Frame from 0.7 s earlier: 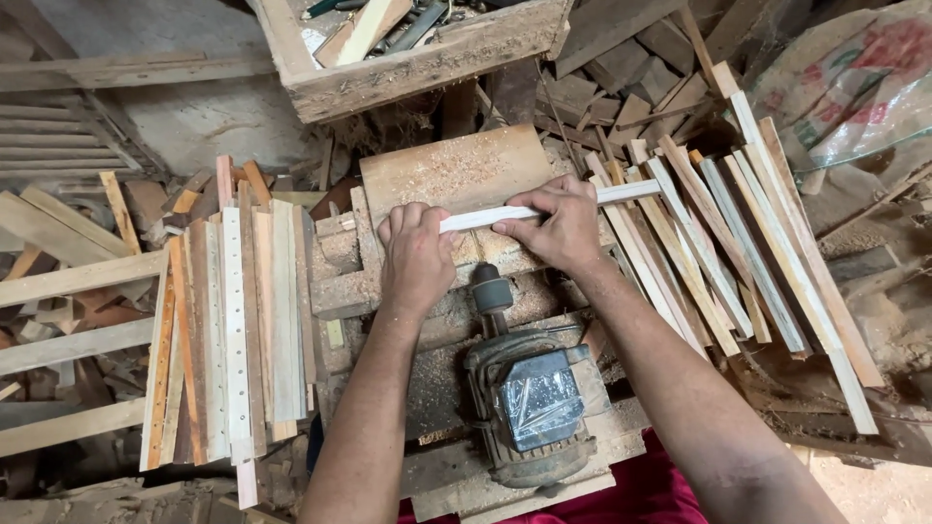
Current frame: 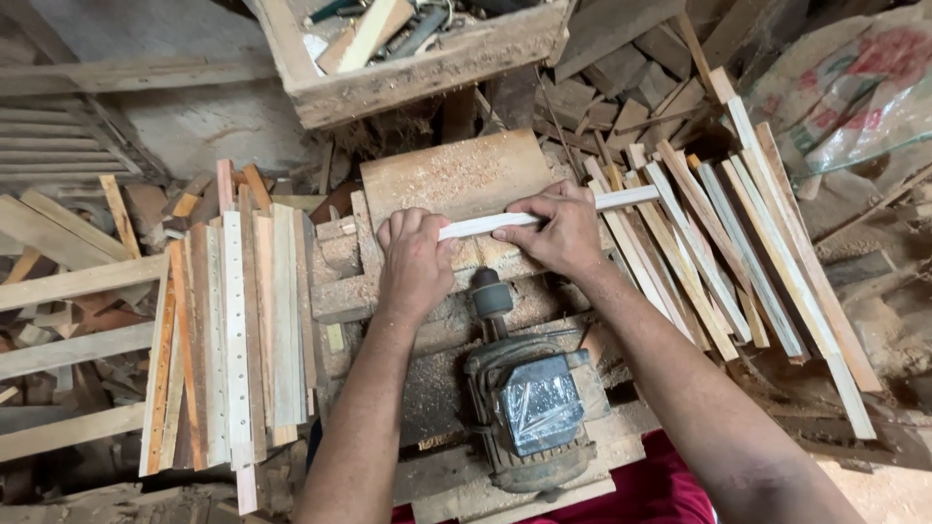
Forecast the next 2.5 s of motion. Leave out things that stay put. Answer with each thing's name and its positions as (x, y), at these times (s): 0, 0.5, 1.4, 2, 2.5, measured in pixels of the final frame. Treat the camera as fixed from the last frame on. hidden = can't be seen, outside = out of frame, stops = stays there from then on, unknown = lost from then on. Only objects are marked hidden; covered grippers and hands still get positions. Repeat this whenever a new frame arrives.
thin white wooden strip: (524, 217) (507, 219) (492, 218) (491, 224) (479, 217)

